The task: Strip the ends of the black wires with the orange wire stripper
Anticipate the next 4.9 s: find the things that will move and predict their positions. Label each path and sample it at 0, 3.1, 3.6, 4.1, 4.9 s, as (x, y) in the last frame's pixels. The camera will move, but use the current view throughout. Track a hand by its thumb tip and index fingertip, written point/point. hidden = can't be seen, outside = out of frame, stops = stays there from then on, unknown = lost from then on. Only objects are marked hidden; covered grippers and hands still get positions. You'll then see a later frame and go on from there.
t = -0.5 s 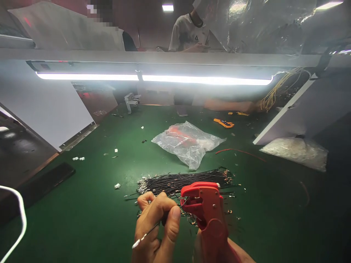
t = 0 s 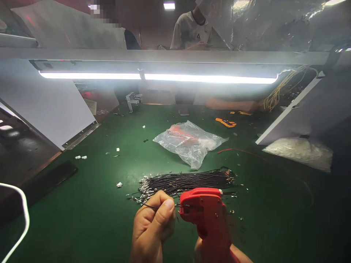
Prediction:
black wire with metal terminal: (161, 207) (161, 204) (159, 204) (165, 201) (175, 199)
left hand: (172, 197)/(168, 221) (177, 198)/(179, 219) (175, 195)/(177, 219) (178, 191)/(177, 216) (173, 188)/(175, 214)

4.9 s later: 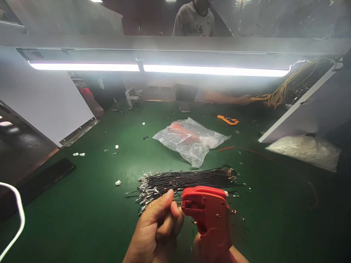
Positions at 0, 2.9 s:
right hand: (209, 218)/(197, 247) (205, 232)/(190, 215)

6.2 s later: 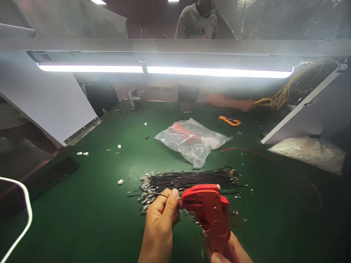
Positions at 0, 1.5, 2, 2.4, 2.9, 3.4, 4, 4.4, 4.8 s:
black wire with metal terminal: (169, 198) (163, 198) (166, 214) (168, 219) (198, 237) (198, 243) (201, 235) (195, 234) (197, 235)
left hand: (179, 186)/(179, 212) (181, 190)/(170, 222) (178, 205)/(181, 229) (176, 206)/(180, 232) (195, 221)/(195, 242) (203, 227)/(195, 251) (202, 222)/(197, 244) (189, 216)/(197, 242) (189, 220)/(200, 242)

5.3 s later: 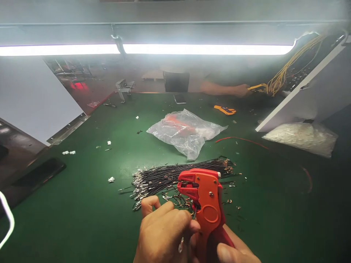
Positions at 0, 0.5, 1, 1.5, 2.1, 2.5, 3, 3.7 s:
orange-red wire stripper: (208, 205) (209, 208) (207, 205) (222, 191) (235, 190) (229, 191) (238, 191) (233, 188)
black wire with metal terminal: (185, 230) (185, 228) (185, 219) (191, 224) (194, 236) (197, 245) (195, 215) (192, 207)
left hand: (179, 214)/(187, 237) (179, 216)/(188, 238) (187, 217)/(186, 237) (186, 214)/(195, 233) (200, 226)/(206, 244) (197, 223)/(206, 237) (203, 209)/(198, 224) (204, 208)/(204, 219)
right hand: (224, 257)/(196, 248) outside/(192, 250) (209, 237)/(204, 253) (216, 219)/(199, 206) (214, 219)/(208, 208) (215, 219)/(207, 210) (220, 217)/(211, 209) (214, 215)/(206, 209)

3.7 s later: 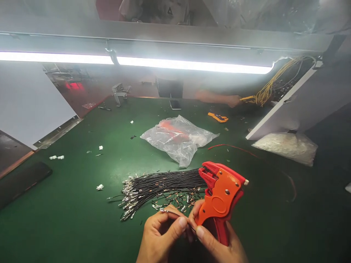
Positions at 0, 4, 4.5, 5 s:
orange-red wire stripper: (220, 199) hidden (193, 224) (197, 225)
black wire with metal terminal: (180, 218) (142, 216) (144, 215) (142, 212)
left hand: (190, 219)/(190, 231) (156, 210)/(149, 226) (151, 204)/(143, 231) (151, 201)/(145, 225)

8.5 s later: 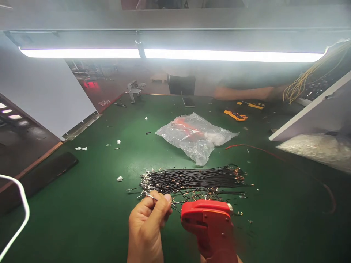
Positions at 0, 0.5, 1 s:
orange-red wire stripper: (215, 229) (221, 217) (227, 205)
left hand: (169, 191)/(164, 212) (167, 186)/(165, 206) (187, 196)/(182, 199)

